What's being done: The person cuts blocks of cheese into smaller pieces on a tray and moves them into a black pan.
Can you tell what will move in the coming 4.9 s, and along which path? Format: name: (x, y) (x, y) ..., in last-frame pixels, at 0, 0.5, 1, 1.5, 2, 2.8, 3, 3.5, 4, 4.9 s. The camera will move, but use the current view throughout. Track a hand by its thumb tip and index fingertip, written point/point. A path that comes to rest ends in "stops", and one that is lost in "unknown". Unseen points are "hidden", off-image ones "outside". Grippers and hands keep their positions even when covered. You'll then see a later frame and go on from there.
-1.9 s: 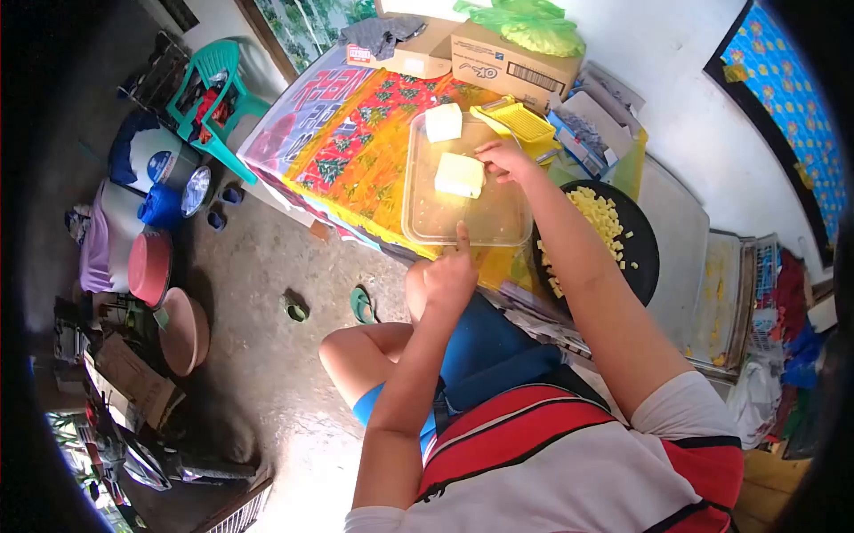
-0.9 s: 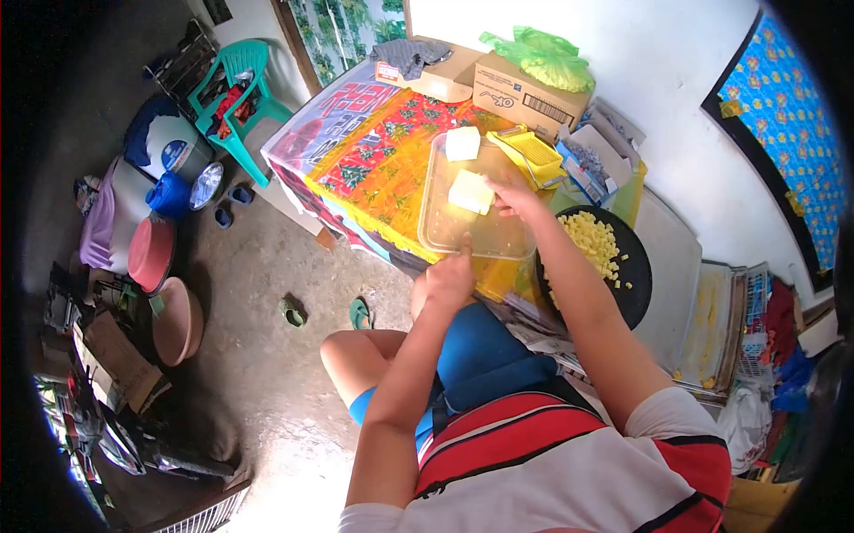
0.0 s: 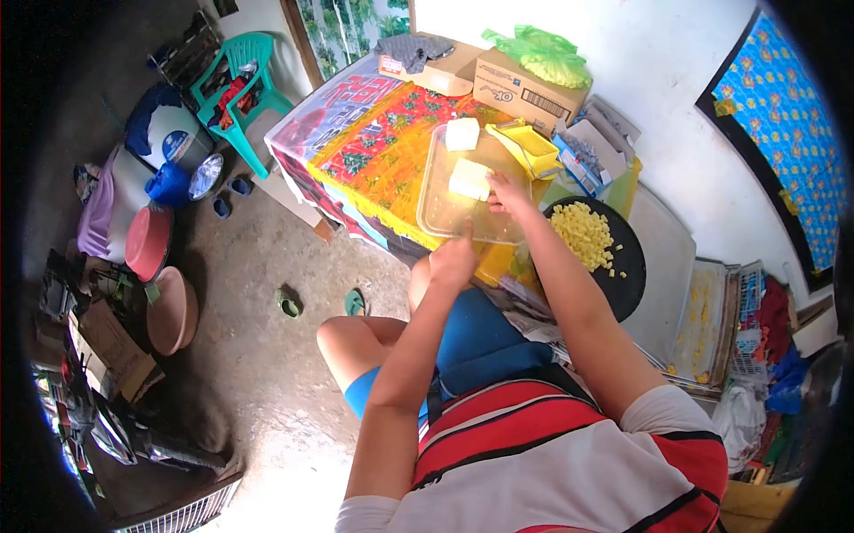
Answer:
kitchen knife: (475, 209) (476, 198) (477, 200) (478, 198) (485, 201) (499, 195) (489, 192) (479, 184) stops
narrow cheese slice: hidden hidden hidden hidden (495, 183) (517, 169) (521, 173) (499, 194) (501, 190) (505, 200)
left hand: (477, 246)/(465, 220) (473, 240)/(467, 218) (486, 242)/(469, 217) (486, 241)/(471, 217) (485, 245)/(477, 220) (490, 244)/(488, 213) (484, 239)/(479, 210) (474, 234)/(467, 211) stops
right hand: (485, 175)/(493, 175) (488, 160)/(479, 168) (485, 159)/(476, 167) (490, 162)/(481, 168) (491, 174)/(488, 176) (513, 164)/(514, 158) (515, 167)/(519, 161) (501, 204)/(506, 180) (498, 197)/(500, 160) (506, 180)/(488, 155)

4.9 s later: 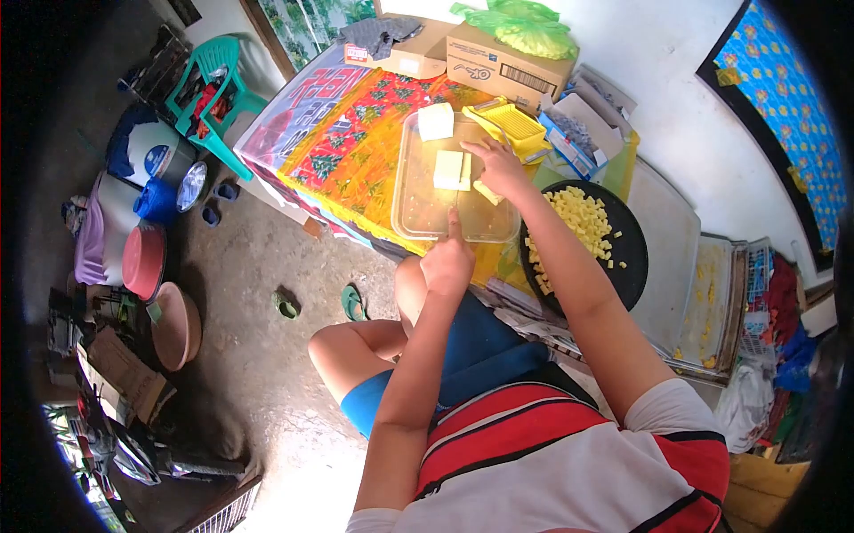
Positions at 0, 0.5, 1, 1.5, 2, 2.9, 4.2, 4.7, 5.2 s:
kitchen knife: (459, 183) (459, 183) (459, 183) (458, 185) (444, 192) stops
left hand: (461, 241)/(448, 210) (464, 242)/(447, 211) (470, 242)/(449, 213) (462, 242)/(450, 213) (447, 236)/(434, 211) (471, 243)/(433, 216) (437, 238)/(430, 202) stops
right hand: (487, 169)/(465, 143) (487, 171)/(465, 146) (487, 172)/(466, 147) (487, 172)/(467, 148) (457, 150)/(457, 155) (452, 151)/(446, 163) (454, 146)/(450, 165) (460, 144)/(452, 163) (462, 143)/(451, 164)

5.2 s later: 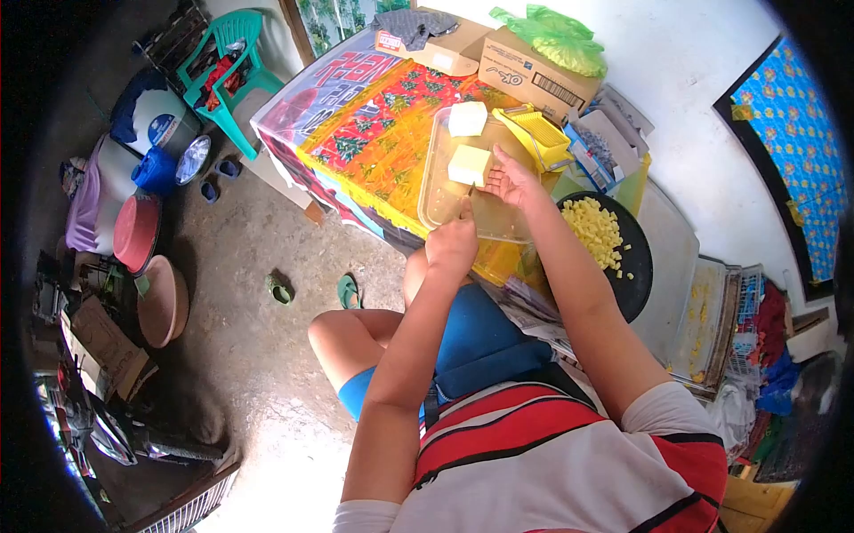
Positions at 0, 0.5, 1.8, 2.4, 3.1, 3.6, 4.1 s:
kitchen knife: (472, 189) (472, 190) (474, 191) (479, 185) (480, 184) (483, 204) (468, 170)
square cheese slice: hidden hidden (485, 171) (498, 169) (503, 154) (512, 153) (512, 153)
left hand: (463, 232)/(461, 201) (463, 233)/(463, 200) (465, 227)/(464, 201) (470, 230)/(467, 203) (473, 224)/(468, 204) (484, 228)/(477, 208) (458, 224)/(447, 199)
right hand: (495, 143)/(480, 162) (496, 144)/(481, 163) (477, 158)/(476, 159) (487, 153)/(490, 155) (491, 146)/(501, 145) (462, 160)/(464, 157) (489, 158)/(506, 154)

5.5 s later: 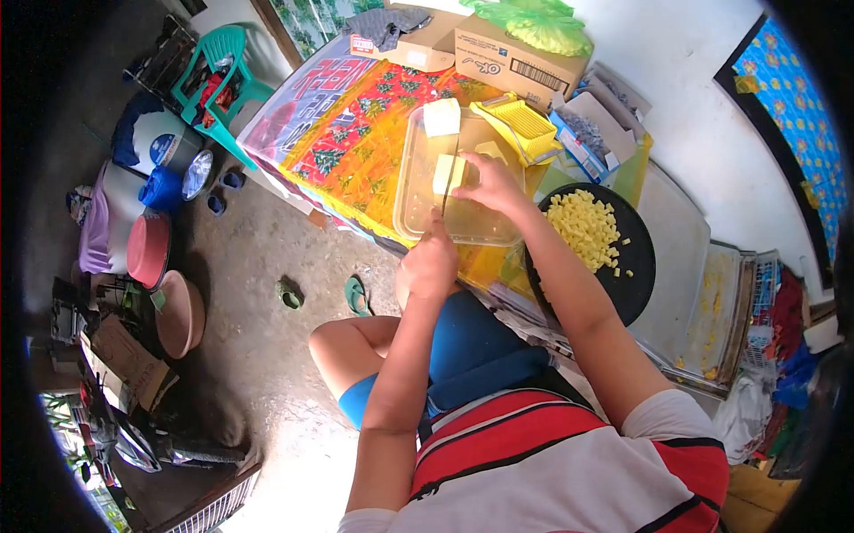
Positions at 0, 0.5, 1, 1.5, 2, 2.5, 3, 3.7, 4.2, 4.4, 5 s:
left hand: (444, 232)/(433, 213) (443, 236)/(433, 214) (454, 243)/(430, 212) (445, 243)/(434, 212) (446, 245)/(435, 214) (448, 243)/(432, 211) (446, 239)/(434, 212) (452, 249)/(439, 215) (455, 249)/(438, 216) (455, 248)/(440, 216) (464, 245)/(437, 215)

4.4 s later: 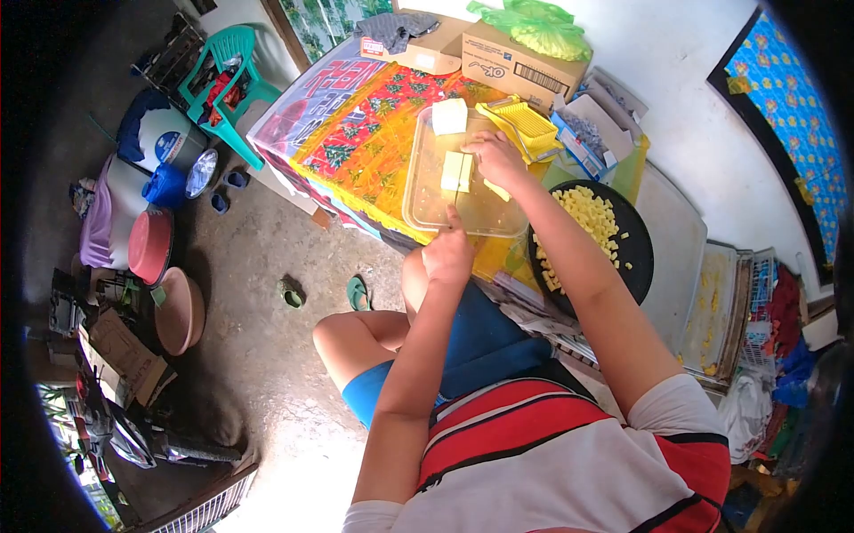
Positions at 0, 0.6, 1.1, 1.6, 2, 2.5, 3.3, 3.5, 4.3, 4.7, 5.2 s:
kitchen knife: (459, 181) (458, 188) (439, 188) (440, 195) (442, 196) (440, 196) (450, 201) (452, 201) (450, 203) (449, 203) (457, 204)
pale yellow cheese block: (456, 172) (456, 172) (438, 168) (440, 171) (442, 172) (440, 173) (452, 175) stops
left hand: (461, 238)/(447, 208) (470, 235)/(445, 206) (439, 226)/(429, 205) (439, 239)/(428, 212) (441, 240)/(429, 211) (439, 240)/(428, 212) (444, 248)/(434, 222) (443, 252)/(434, 220) (443, 249)/(435, 222) (443, 243)/(437, 220) (452, 241)/(446, 224)
right hand: (482, 157)/(464, 150) (487, 165)/(467, 152) (451, 150)/(460, 152) (444, 160)/(446, 159) (451, 157)/(445, 161) (453, 155)/(444, 162) (463, 147)/(456, 164) (465, 148)/(457, 165) (465, 149)/(452, 170) (461, 151)/(452, 168) (456, 165)/(456, 168)

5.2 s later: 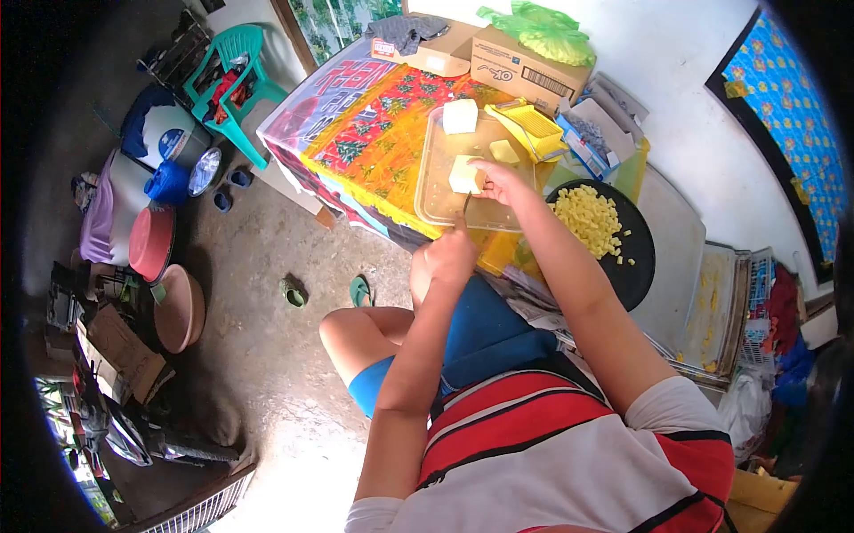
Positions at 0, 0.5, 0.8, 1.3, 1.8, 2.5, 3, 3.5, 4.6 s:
kitchen knife: (468, 199) (465, 190) (461, 168) (457, 168) (458, 171) (457, 179) (456, 180) (447, 172) (451, 187)
thick cheese slice: (479, 179) (484, 165) (489, 145) (475, 132) stops
left hand: (464, 234)/(457, 218) (463, 229)/(456, 214) (459, 219)/(450, 201) (450, 222)/(441, 203) (451, 222)/(442, 206) (449, 228)/(441, 204) (450, 228)/(443, 204) (443, 220)/(438, 204) (445, 232)/(437, 207)
right hand: (467, 162)/(467, 166) (472, 163)/(482, 159) (479, 148)/(499, 131) (474, 141)/(486, 126) (478, 141)/(475, 127) (480, 159)/(467, 150) (479, 159)/(467, 146) (460, 157)/(455, 162) (459, 160)/(453, 166)

